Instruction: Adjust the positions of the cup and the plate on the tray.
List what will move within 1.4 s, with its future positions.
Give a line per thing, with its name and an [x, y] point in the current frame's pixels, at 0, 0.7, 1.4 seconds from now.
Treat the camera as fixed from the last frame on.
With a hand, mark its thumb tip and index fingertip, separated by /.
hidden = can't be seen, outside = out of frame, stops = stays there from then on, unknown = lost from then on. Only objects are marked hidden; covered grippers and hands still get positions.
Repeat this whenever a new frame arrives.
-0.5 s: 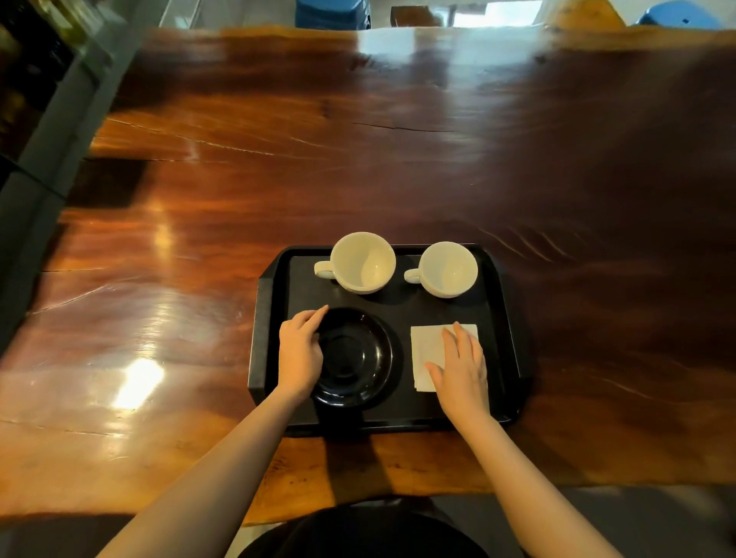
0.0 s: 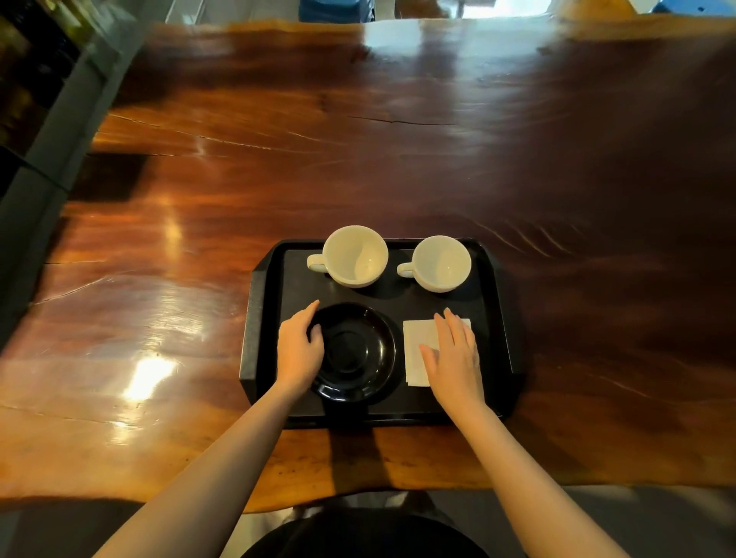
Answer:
left hand: [315, 323]/[316, 297] [304, 285]/[313, 256] [299, 345]/[306, 313]
right hand: [424, 342]/[438, 310] [378, 307]/[383, 267] [388, 337]/[386, 308]

